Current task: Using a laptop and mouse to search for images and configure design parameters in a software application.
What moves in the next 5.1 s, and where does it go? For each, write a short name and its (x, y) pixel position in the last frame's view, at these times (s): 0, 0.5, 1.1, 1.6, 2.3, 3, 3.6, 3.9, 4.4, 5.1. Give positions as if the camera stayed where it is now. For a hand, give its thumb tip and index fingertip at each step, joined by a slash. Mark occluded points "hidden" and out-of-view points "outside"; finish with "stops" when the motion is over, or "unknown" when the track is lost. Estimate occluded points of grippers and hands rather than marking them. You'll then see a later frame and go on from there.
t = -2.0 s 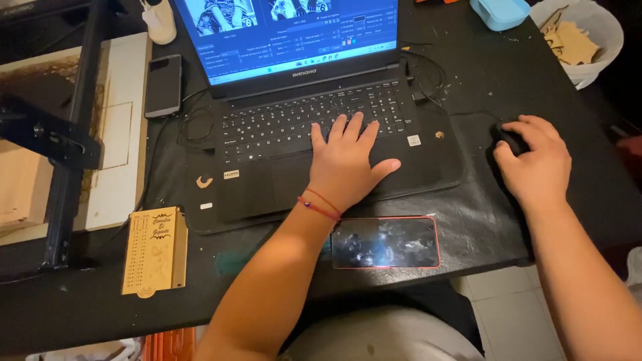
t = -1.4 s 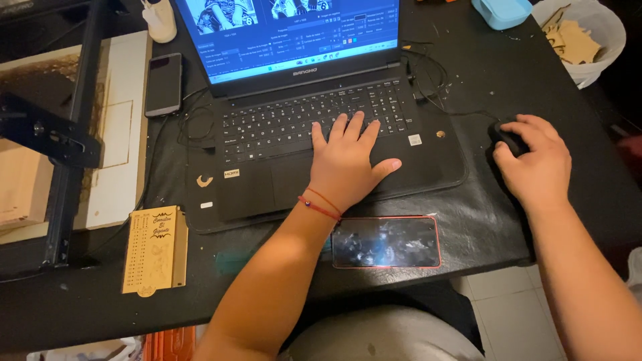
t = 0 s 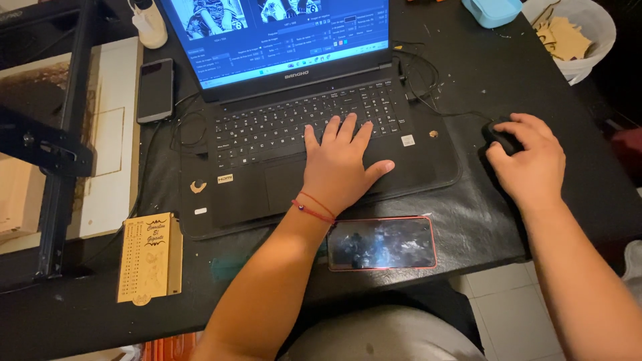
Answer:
left hand: (391, 165)/(367, 125) (392, 165)/(368, 125) (392, 164)/(368, 126) (470, 275)/(463, 203) (309, 161)/(288, 127) (303, 159)/(285, 129) (314, 169)/(300, 137) stops
right hand: (497, 146)/(496, 129) (498, 144)/(497, 128) (495, 144)/(497, 127) (495, 146)/(494, 129) (493, 148)/(492, 130) (518, 132)/(524, 111) (339, 141)/(350, 101) (381, 125)/(397, 87) (371, 127)/(387, 92) (418, 129)/(429, 91)

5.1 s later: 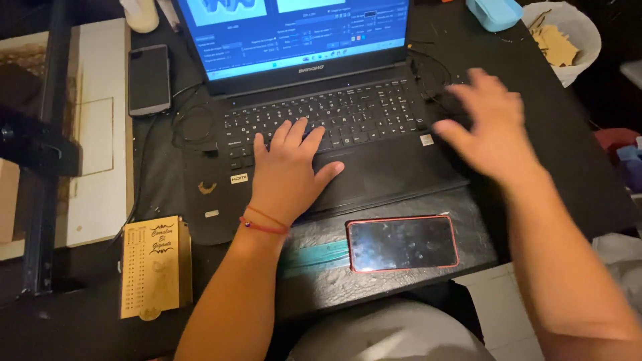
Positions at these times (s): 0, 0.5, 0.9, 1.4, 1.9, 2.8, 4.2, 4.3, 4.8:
right hand: (440, 126)/(450, 89) (501, 152)/(506, 126) (502, 151)/(507, 127) (501, 152)/(505, 127) (421, 156)/(431, 118) (360, 126)/(369, 98) (392, 122)/(373, 96) (393, 121)/(373, 95) (421, 126)/(386, 123)

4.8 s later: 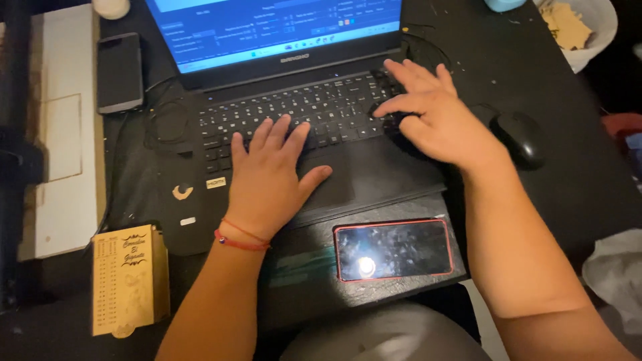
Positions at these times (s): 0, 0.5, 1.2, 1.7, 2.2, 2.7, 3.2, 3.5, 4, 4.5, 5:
left hand: (328, 170)/(304, 127) (329, 170)/(304, 125) (327, 167)/(302, 122) (328, 167)/(302, 129) (328, 167)/(302, 126) (333, 169)/(314, 128) (337, 168)/(315, 131) stops
right hand: (414, 123)/(375, 119) (421, 121)/(395, 131) (423, 121)/(395, 131) (421, 121)/(395, 131) (420, 123)/(396, 131) (419, 123)/(396, 130) (419, 120)/(397, 126) (419, 108)/(398, 99) (404, 112)/(388, 107) (440, 88)/(435, 56) (502, 143)/(509, 117)

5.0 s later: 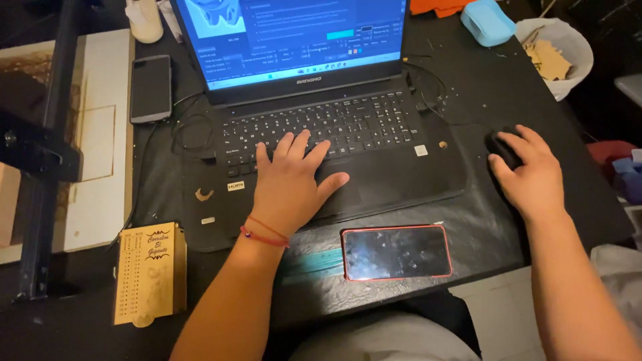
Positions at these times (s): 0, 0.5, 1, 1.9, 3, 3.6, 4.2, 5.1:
right hand: (494, 159)/(499, 136) (491, 153)/(497, 131) (492, 152)/(496, 132) (494, 156)/(493, 139) (387, 147)/(395, 114) (401, 133)/(393, 122) (415, 138)/(393, 120) (390, 136)/(372, 109)

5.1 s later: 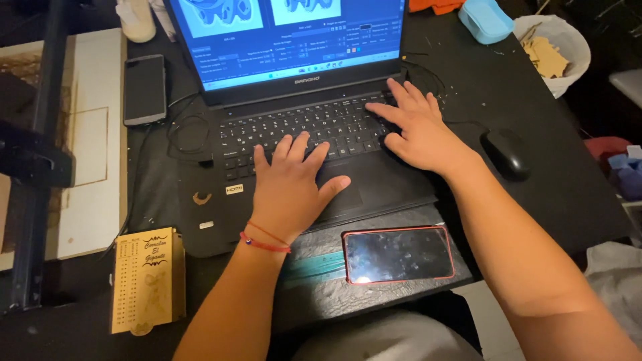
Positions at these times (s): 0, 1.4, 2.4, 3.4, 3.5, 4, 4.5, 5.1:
right hand: (391, 136)/(371, 108) (433, 125)/(397, 123) (493, 152)/(495, 134) (497, 151)/(496, 136) (496, 151)/(496, 136) (496, 152)/(495, 136) (496, 150)/(497, 134) (497, 148)/(499, 133)

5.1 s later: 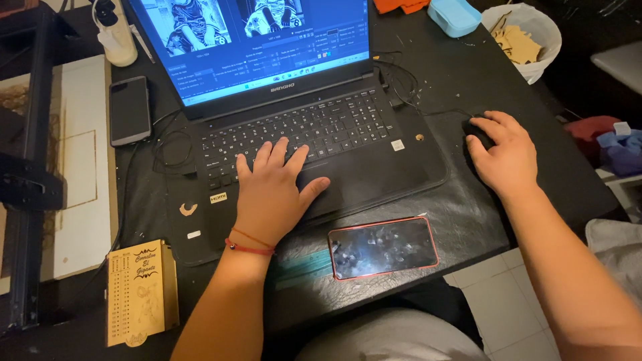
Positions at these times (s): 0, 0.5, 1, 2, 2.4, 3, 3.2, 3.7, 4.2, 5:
left hand: (326, 181)/(304, 150) (324, 181)/(304, 150) (324, 181)/(304, 150) (326, 182)/(304, 150) (325, 182)/(304, 150) (326, 182)/(304, 150) (325, 182)/(304, 150) (326, 183)/(305, 150) (364, 167)/(343, 130) (396, 134)/(365, 112)

